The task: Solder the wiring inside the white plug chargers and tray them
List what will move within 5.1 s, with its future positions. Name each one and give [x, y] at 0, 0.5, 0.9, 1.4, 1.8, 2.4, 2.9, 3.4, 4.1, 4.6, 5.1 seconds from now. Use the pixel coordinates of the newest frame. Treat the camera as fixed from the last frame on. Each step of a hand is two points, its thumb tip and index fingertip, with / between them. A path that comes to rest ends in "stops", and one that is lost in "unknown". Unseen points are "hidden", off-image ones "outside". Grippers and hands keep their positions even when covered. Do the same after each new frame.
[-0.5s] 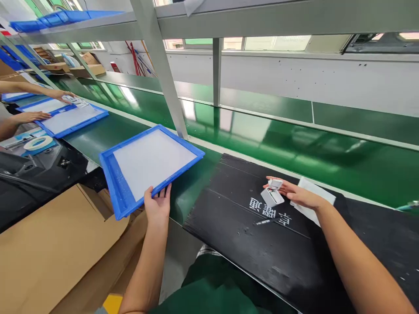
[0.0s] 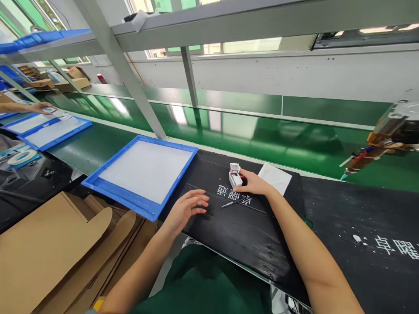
white plug charger: [235, 177] [261, 152] [250, 154] [249, 152] [247, 155] [249, 156] [249, 156] [252, 160] [253, 161] [237, 144] [240, 147]
gold and silver pneumatic dispensing tool: [380, 141] [380, 141] [380, 141] [383, 137] [317, 115] [277, 109] [280, 111] [272, 112] [269, 113] [284, 113] [305, 117]
left hand: [198, 195]/[202, 188] [253, 149]/[254, 149] [260, 160]/[257, 149] [256, 156]/[256, 149] [252, 162]/[253, 154] [254, 163]/[255, 156] [255, 163]/[257, 155] [257, 167]/[257, 161] [261, 167]/[260, 156] [244, 145]/[241, 146] [244, 153]/[246, 148]
right hand: [233, 189]/[229, 172] [252, 161]/[260, 146] [274, 169]/[272, 155] [342, 162]/[346, 150] [286, 145]/[290, 132] [251, 143]/[262, 126] [254, 143]/[263, 127] [246, 149]/[259, 130] [246, 149]/[255, 133] [260, 146]/[266, 132] [274, 147]/[277, 135]

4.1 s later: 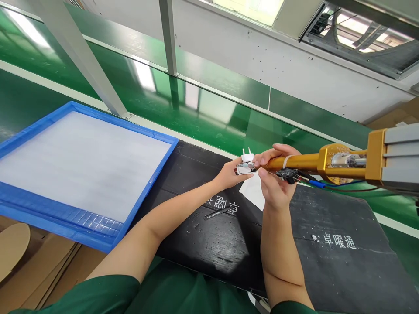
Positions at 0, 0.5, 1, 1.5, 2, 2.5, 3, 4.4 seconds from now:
white plug charger: [245, 167] [234, 147] [242, 157] [230, 166] [226, 171] [226, 173] [225, 173] [192, 152]
white plug charger: [371, 193] [371, 193] [371, 193] [371, 193] [371, 193] [371, 193] [371, 193] [218, 162]
gold and silver pneumatic dispensing tool: [370, 161] [349, 148] [349, 151] [346, 149] [340, 149] [339, 146] [339, 142] [330, 148]
left hand: [253, 176]/[252, 161] [241, 150]/[236, 148] [246, 165]/[244, 155] [233, 175]/[233, 168] [230, 167]/[238, 162] [230, 178]/[232, 171] [226, 178]/[228, 165] [232, 173]/[246, 148]
right hand: [259, 170]/[274, 149] [274, 165]/[283, 147] [284, 166]/[289, 150] [286, 165]/[288, 159] [285, 166]/[288, 148] [286, 165]/[286, 150] [287, 166]/[284, 162] [293, 168]/[288, 166]

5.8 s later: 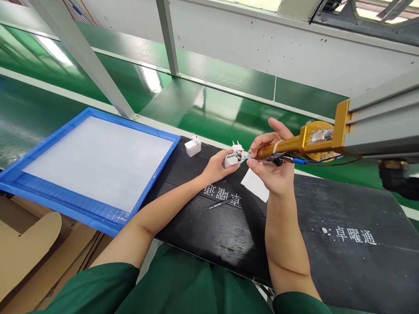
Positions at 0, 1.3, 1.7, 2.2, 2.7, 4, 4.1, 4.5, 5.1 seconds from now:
white plug charger: [234, 157] [234, 165] [234, 165] [225, 154] [244, 163] [241, 175] [240, 174] [243, 178] [243, 180]
gold and silver pneumatic dispensing tool: [337, 135] [355, 151] [359, 150] [347, 139] outside stops
black tweezers: [219, 204] [219, 204] [219, 204] [219, 204] [219, 204] [311, 183] [310, 192] [341, 193] [333, 194]
left hand: [238, 165]/[236, 153] [246, 172]/[241, 161] [246, 173]/[241, 160] [234, 162]/[233, 150] [249, 173]/[252, 156] [246, 171]/[261, 159] [250, 174]/[263, 157] [252, 181]/[265, 151] [254, 183]/[269, 152]
right hand: [246, 160]/[269, 123] [241, 168]/[256, 134] [242, 169]/[258, 134] [256, 163]/[267, 132] [291, 189]/[324, 171] [313, 190]/[328, 181] [318, 193]/[332, 183] [334, 194]/[372, 196] [319, 191]/[360, 194]

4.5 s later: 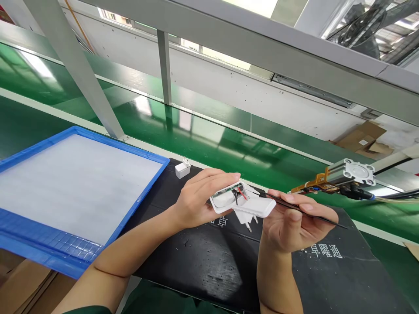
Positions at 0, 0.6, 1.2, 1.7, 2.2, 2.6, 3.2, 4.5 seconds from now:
white plug charger: [232, 198] [233, 200] [232, 199] [233, 200] [235, 203] [235, 203] [232, 183] [231, 189]
black tweezers: [295, 208] [287, 209] [289, 211] [286, 207] [286, 206] [287, 205] hidden [226, 224]
left hand: [238, 201]/[246, 178] [239, 203]/[249, 179] [240, 203]/[247, 178] [240, 205]/[248, 180] [243, 207]/[250, 182] [241, 203]/[249, 183] [236, 192]/[237, 175] [231, 185]/[243, 171]
right hand: [292, 209]/[310, 208] [283, 207]/[303, 207] [280, 208]/[304, 210] [281, 206]/[298, 206] [283, 206]/[295, 204] [284, 202]/[293, 199] [242, 199]/[238, 198] [237, 189]/[240, 181]

